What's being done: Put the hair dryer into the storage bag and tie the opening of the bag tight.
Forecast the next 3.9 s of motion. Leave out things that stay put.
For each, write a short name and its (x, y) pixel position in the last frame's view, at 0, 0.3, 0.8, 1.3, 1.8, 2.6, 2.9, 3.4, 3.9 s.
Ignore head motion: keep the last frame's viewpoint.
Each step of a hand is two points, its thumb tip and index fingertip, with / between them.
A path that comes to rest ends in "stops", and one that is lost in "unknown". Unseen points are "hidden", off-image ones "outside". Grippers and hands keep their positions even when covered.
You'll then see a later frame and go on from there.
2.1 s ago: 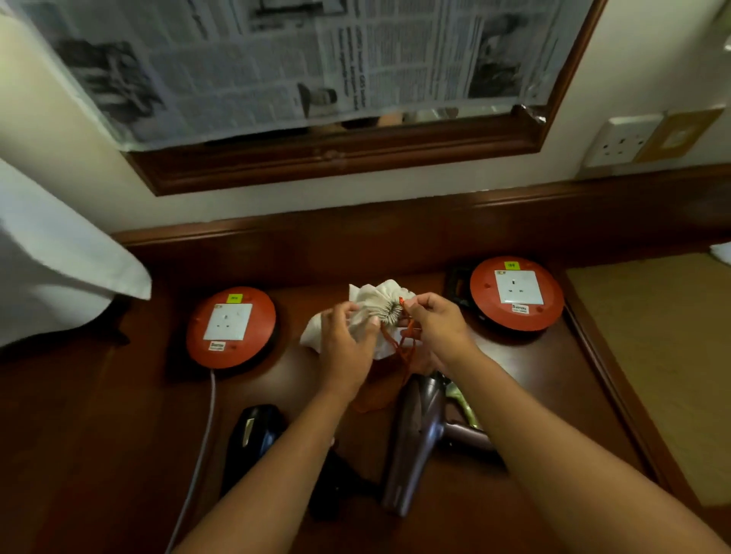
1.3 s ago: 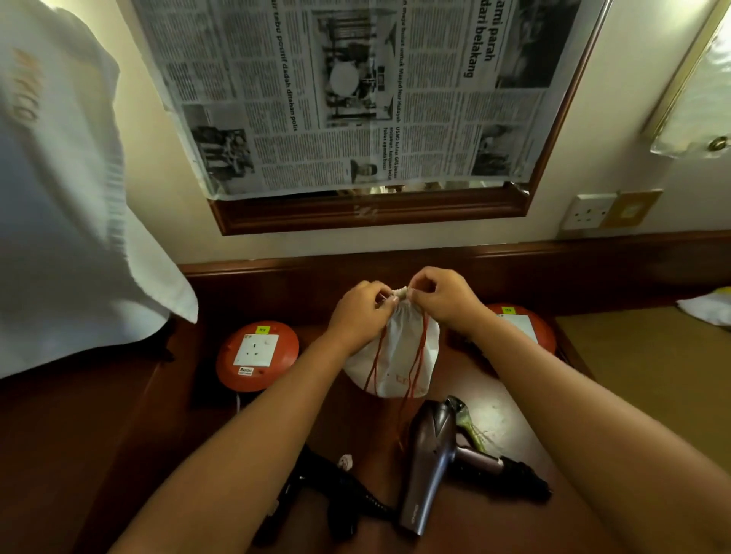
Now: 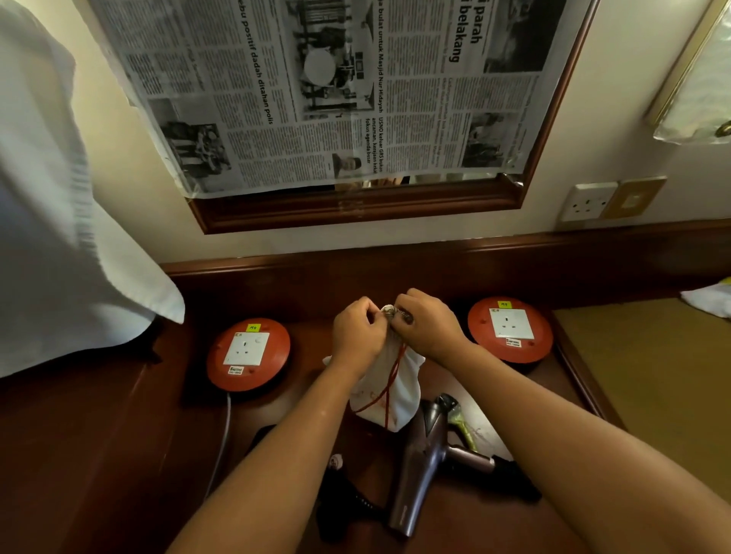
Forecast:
white drawstring storage bag: (388, 377) (385, 381) (384, 394) (389, 389) (392, 390) (387, 396) (388, 394) (390, 393) (386, 382)
left hand: (381, 312)/(380, 321) (374, 317)/(374, 325) (392, 325)/(388, 337) (389, 335)/(379, 322) (385, 340)/(385, 348) (374, 343)/(369, 338) (377, 334)/(372, 354) (368, 340)/(360, 338) (356, 330)/(350, 355)
right hand: (392, 312)/(399, 318) (397, 315)/(402, 323) (394, 332)/(397, 336) (407, 329)/(410, 331) (412, 331)/(417, 338) (405, 334)/(411, 350) (407, 336)/(408, 337) (409, 334)/(405, 336) (407, 330)/(405, 331)

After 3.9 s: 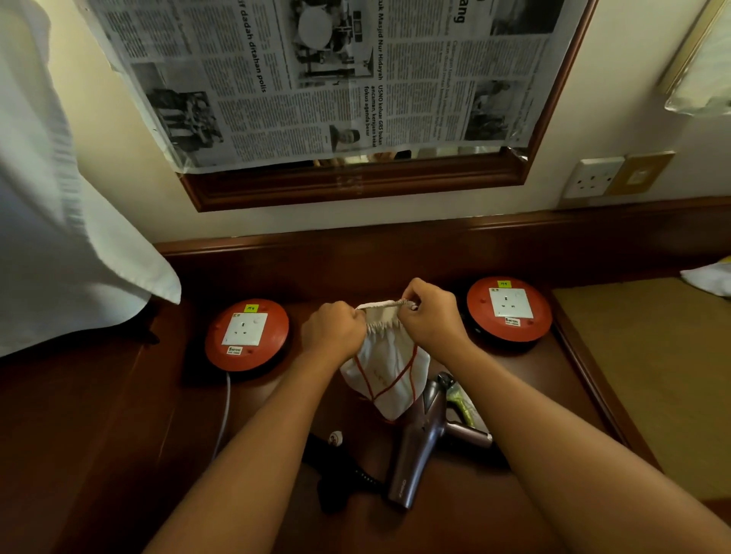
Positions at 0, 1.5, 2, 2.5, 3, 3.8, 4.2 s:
white drawstring storage bag: (386, 360) (379, 352) (380, 351) (390, 352) (405, 351) (400, 350) (394, 344)
left hand: (356, 309)/(350, 333) (352, 293)/(350, 300) (375, 300)/(367, 291) (361, 304)/(358, 287) (331, 303)/(336, 323) (348, 288)/(355, 297) (316, 284)/(331, 286)
right hand: (408, 308)/(405, 309) (392, 289)/(394, 292) (396, 283)/(387, 282) (420, 286)/(415, 285) (446, 290)/(439, 276) (422, 275)/(421, 290) (434, 280)/(430, 297)

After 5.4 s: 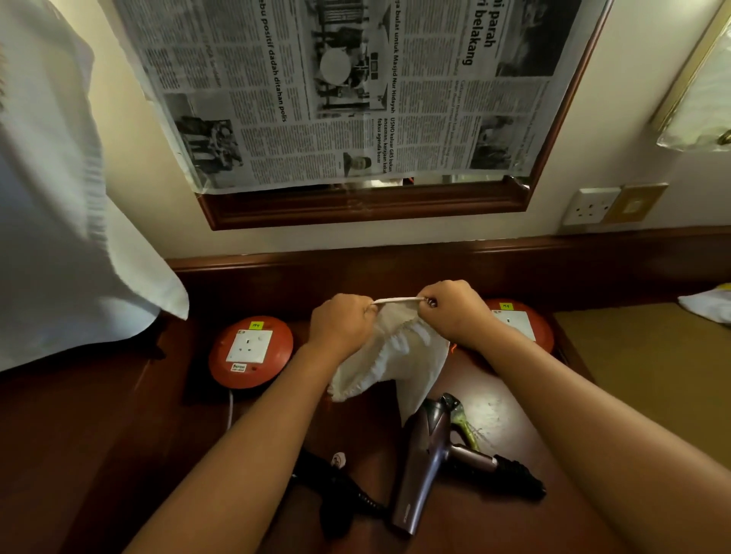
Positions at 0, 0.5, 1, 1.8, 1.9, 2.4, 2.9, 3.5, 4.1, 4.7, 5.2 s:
white drawstring storage bag: (395, 351) (394, 347) (398, 350) (380, 345) (382, 345) (383, 339) (378, 284) (379, 360) stops
left hand: (371, 300)/(368, 319) (340, 296)/(342, 317) (339, 347)/(341, 349) (294, 314)/(300, 302) (295, 323)/(296, 309) (296, 307)/(299, 302) (282, 254)/(286, 239) (307, 401)/(318, 391) (331, 419)/(333, 406) (431, 441)/(404, 423) (443, 462)/(402, 420)
right hand: (424, 303)/(421, 317) (454, 300)/(451, 314) (454, 282)/(464, 302) (460, 284)/(461, 292) (470, 284)/(466, 289) (472, 280)/(467, 273) (471, 225)/(462, 217) (446, 379)/(436, 380) (473, 411)/(470, 388) (471, 426)/(476, 423) (469, 433)/(469, 432)

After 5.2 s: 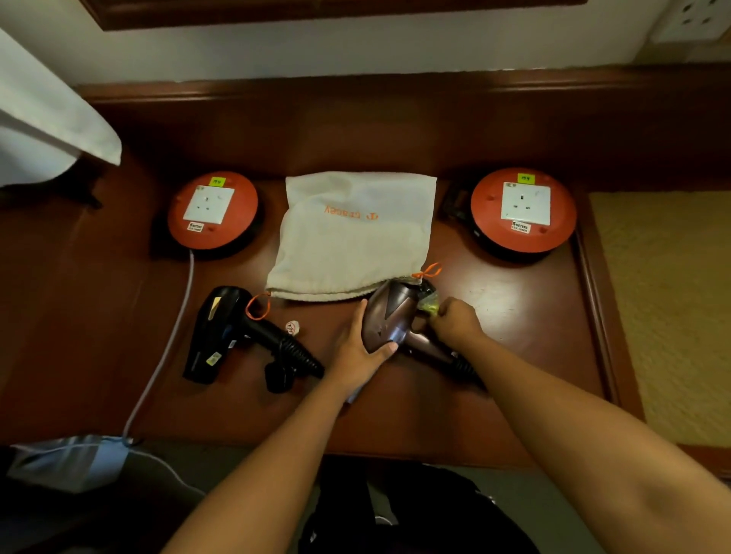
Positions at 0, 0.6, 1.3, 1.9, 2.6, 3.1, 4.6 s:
metallic purple hair dryer: (388, 326) (394, 331) (390, 333) (373, 360) (365, 330) (359, 312) (378, 295)
left hand: (395, 344)/(361, 298) (398, 351)/(364, 303) (397, 358)/(364, 314) (361, 385)/(344, 332) (287, 301)/(293, 281) (296, 285)/(294, 280) (284, 301)/(283, 298)
right hand: (434, 319)/(435, 318) (432, 338)/(439, 305) (415, 373)/(444, 315) (401, 399)/(439, 336) (395, 364)/(426, 302) (392, 341)/(426, 281) (375, 299)/(414, 285)

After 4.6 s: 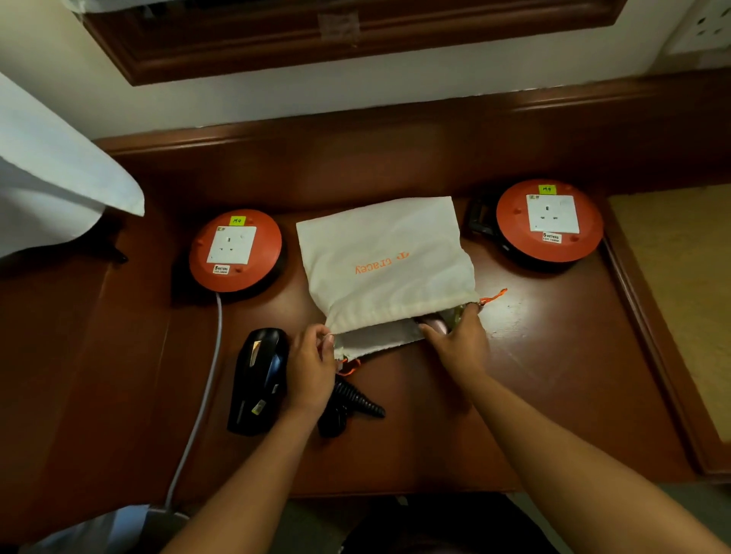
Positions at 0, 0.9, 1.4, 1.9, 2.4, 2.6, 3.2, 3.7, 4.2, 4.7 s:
white drawstring storage bag: (386, 272) (386, 277) (386, 275) (388, 277) (390, 282) (389, 282) (389, 287) (395, 278) (394, 270) (391, 283)
metallic purple hair dryer: (420, 321) (427, 318) (427, 318) (438, 319) (451, 318) (454, 312) (446, 315) (449, 308) (448, 314) (430, 339)
left hand: (329, 338)/(327, 335) (414, 395)/(408, 357) (372, 340)/(367, 307) (362, 360)/(355, 332) (425, 369)/(421, 335) (407, 399)/(412, 363) (366, 346)/(361, 306) (342, 339)/(347, 320) (312, 321)/(319, 306) (310, 346)/(305, 324)
right hand: (420, 326)/(457, 307) (427, 333)/(436, 323) (438, 351)/(446, 322) (432, 331)/(449, 309) (443, 330)/(460, 304) (448, 319)/(467, 294) (437, 320)/(454, 287) (441, 311)/(450, 293) (465, 306)/(471, 309) (485, 332)/(484, 322)

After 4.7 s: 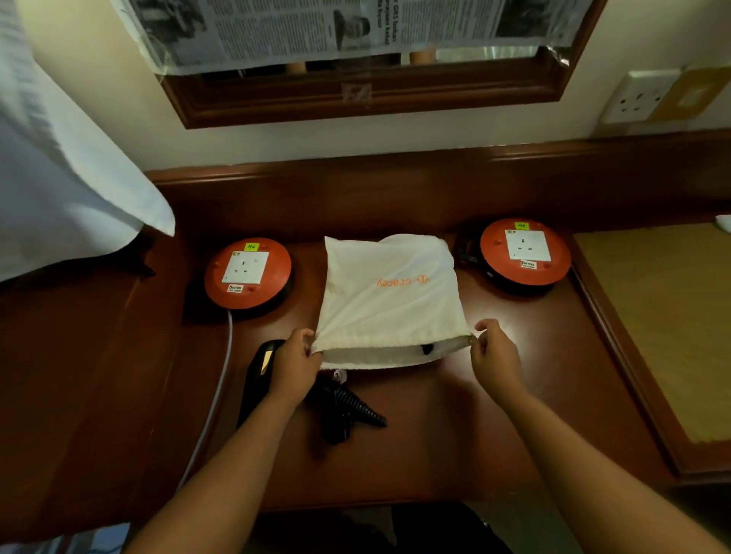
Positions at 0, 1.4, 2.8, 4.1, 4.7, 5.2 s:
black hair dryer: (265, 371) (269, 375) (284, 375) (386, 343) (383, 325) (418, 335)
left hand: (318, 353)/(314, 334) (270, 375)/(262, 362) (284, 370)/(283, 365) (343, 318)/(343, 331) (348, 316)/(348, 334) (345, 350)/(340, 329)
right hand: (476, 340)/(475, 332) (321, 406)/(339, 376) (345, 438)/(367, 370) (463, 396)/(462, 360) (422, 367)/(442, 338) (397, 338)/(437, 325)

